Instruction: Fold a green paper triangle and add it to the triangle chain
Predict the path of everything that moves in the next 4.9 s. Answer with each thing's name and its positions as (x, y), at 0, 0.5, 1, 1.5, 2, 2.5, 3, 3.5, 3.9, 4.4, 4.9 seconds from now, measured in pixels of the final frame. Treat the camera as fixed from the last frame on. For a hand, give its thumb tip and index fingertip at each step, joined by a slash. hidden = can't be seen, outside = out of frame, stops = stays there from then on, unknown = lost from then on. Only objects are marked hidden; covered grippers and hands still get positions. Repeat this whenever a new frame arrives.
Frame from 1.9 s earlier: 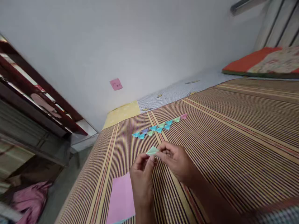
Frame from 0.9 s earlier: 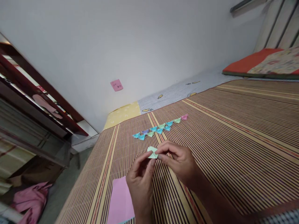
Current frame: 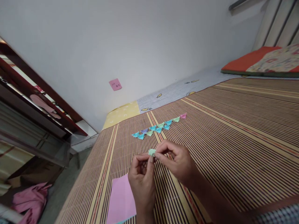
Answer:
green folded paper triangle: (152, 152) (153, 154) (154, 154) (156, 154) (157, 153) (161, 155) (161, 153) (157, 152) (157, 152) (159, 155) (159, 158)
left hand: (153, 156)/(151, 159) (154, 156)/(151, 160) (154, 156)/(153, 160) (155, 156)/(158, 158) (156, 155)/(158, 158) (164, 152)/(167, 159) (161, 152)/(164, 160) (157, 154)/(159, 160) (152, 153)/(155, 154) (157, 157)/(157, 158) (158, 157)/(157, 160)
right hand: (156, 154)/(157, 157) (156, 156)/(155, 156) (159, 155)/(159, 157) (159, 155)/(159, 151) (159, 152)/(160, 156) (162, 151)/(165, 154) (162, 154)/(164, 157) (159, 153)/(163, 160) (158, 153)/(160, 158) (161, 158)/(156, 158) (162, 154)/(161, 159)

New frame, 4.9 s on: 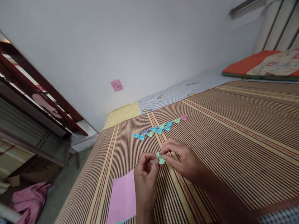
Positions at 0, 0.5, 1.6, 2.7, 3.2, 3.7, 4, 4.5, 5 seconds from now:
left hand: (159, 157)/(158, 160) (158, 156)/(157, 157) (150, 155)/(153, 158) (151, 154)/(149, 155) (149, 154)/(148, 155) (154, 156)/(154, 156) (151, 154)/(151, 153) (157, 154)/(156, 153) (154, 154)/(152, 153)
right hand: (163, 155)/(162, 159) (163, 155)/(163, 160) (166, 155)/(166, 160) (165, 155)/(165, 158) (164, 151)/(166, 156) (165, 148)/(166, 153) (161, 153)/(164, 156) (165, 150)/(165, 155) (165, 152)/(159, 153)

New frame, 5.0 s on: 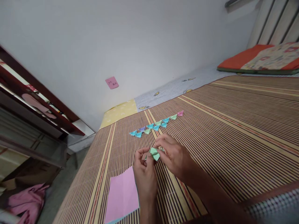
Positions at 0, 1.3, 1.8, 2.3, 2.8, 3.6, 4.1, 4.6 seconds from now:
green folded paper triangle: (155, 153) (154, 151) (155, 152) (155, 151) (153, 153) (155, 153) (178, 127) (174, 122)
left hand: (150, 151)/(149, 150) (149, 150)/(151, 148) (154, 149)/(154, 149) (155, 149)/(153, 147) (142, 149)/(152, 146) (143, 150)/(152, 149) (149, 152)/(151, 148) (166, 157)/(167, 153)
right hand: (161, 148)/(155, 150) (163, 148)/(161, 149) (162, 151)/(157, 151) (162, 150)/(160, 156) (165, 150)/(159, 151) (165, 150)/(161, 154) (185, 126)/(182, 127) (175, 121)/(176, 120)

